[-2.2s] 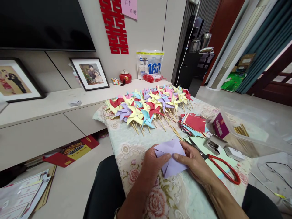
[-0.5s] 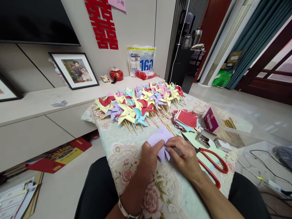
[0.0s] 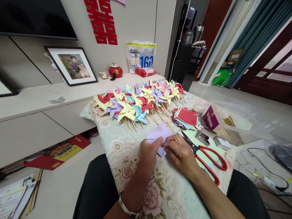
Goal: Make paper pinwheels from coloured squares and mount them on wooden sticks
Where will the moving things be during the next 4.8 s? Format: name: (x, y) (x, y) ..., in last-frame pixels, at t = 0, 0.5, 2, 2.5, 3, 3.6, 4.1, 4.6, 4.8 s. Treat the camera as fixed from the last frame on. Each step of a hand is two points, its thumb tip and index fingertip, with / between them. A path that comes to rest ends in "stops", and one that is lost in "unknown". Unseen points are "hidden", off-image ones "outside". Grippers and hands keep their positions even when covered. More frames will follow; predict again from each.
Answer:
purple paper square folded into a pinwheel: (161, 138) (160, 137) (163, 141) (163, 141) (165, 145) (168, 151) (170, 147) (168, 147) (164, 145)
left hand: (165, 137)/(163, 135) (162, 137)/(161, 135) (165, 144)/(166, 145) (166, 145)/(165, 146) (166, 144)/(167, 142) (168, 151)/(167, 151) (172, 149)/(172, 141) (169, 146)/(169, 140) (165, 144)/(164, 139)
right hand: (168, 146)/(162, 147) (166, 148)/(159, 147) (166, 147)/(170, 152) (166, 146)/(170, 152) (176, 139)/(177, 130) (169, 151)/(169, 131) (170, 145)/(173, 129) (169, 144)/(171, 131) (177, 140)/(181, 129)

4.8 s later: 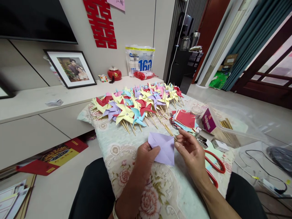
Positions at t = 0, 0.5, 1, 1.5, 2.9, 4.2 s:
purple paper square folded into a pinwheel: (162, 148) (159, 146) (160, 145) (161, 146) (163, 150) (169, 156)
left hand: (163, 147)/(163, 142) (159, 145)/(159, 142) (162, 149)/(162, 147) (163, 150)/(163, 147) (162, 152)/(164, 150) (166, 154)/(165, 152)
right hand: (175, 142)/(179, 131) (167, 152)/(161, 154) (165, 155)/(165, 159) (165, 154)/(168, 159) (179, 140)/(178, 136) (169, 156)/(167, 135)

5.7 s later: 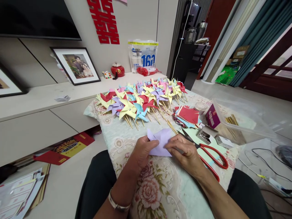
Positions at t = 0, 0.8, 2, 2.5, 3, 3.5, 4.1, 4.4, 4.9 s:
purple paper square folded into a pinwheel: (161, 142) (162, 145) (163, 146) (164, 148) (166, 156) (167, 157) (170, 148) (170, 148) (161, 146)
left hand: (162, 142)/(162, 140) (165, 147)/(164, 145) (167, 149)/(166, 147) (163, 149)/(164, 149) (162, 158)/(164, 158) (163, 159)/(167, 157) (175, 151)/(174, 145) (173, 149)/(173, 146) (162, 145)/(162, 142)
right hand: (169, 147)/(164, 149) (167, 150)/(169, 154) (169, 152)/(172, 155) (179, 139)/(178, 137) (168, 157)/(164, 133) (170, 158)/(164, 133) (173, 148)/(173, 128) (171, 148)/(171, 129) (171, 147)/(169, 132)

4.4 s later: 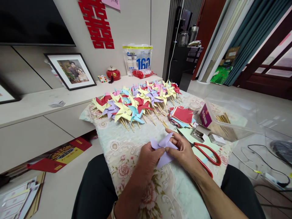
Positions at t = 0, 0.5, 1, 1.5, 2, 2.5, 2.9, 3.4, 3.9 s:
purple paper square folded into a pinwheel: (165, 148) (156, 147) (154, 147) (155, 148) (157, 150) (157, 150) (157, 149) (157, 142) (163, 138)
left hand: (167, 148)/(167, 146) (157, 145)/(157, 142) (156, 146)/(156, 143) (157, 148)/(158, 146) (158, 150)/(158, 149) (160, 150)/(160, 149) (160, 151)/(159, 151) (158, 142)/(157, 143) (165, 137)/(164, 137)
right hand: (165, 148)/(165, 130) (165, 147)/(163, 133) (164, 150)/(158, 149) (161, 153)/(162, 156) (162, 152)/(163, 155) (163, 152)/(164, 155) (162, 152)/(164, 155) (180, 137)/(180, 138) (205, 137)/(199, 137)

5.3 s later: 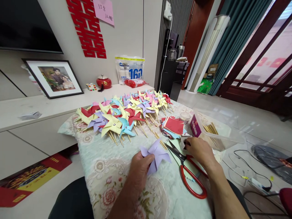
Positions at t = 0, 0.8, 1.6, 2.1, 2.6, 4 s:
small metal pin: hidden hidden hidden (181, 140) (155, 158) hidden
right hand: (189, 145)/(187, 148) (188, 143)/(189, 149) (188, 141)/(188, 147) (181, 142)/(182, 147) (157, 155)/(157, 162) (156, 154)/(156, 159)

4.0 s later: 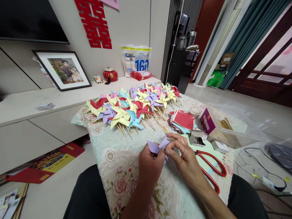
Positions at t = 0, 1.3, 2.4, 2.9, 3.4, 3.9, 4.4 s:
purple paper square folded into a pinwheel: (161, 148) (164, 149) stops
left hand: (164, 149)/(162, 148) (166, 149)/(164, 145) (166, 151)/(163, 152) (166, 151)/(163, 152) (168, 151)/(164, 152) stops
right hand: (167, 148)/(167, 153) (165, 148)/(168, 132) (167, 149)/(167, 137) stops

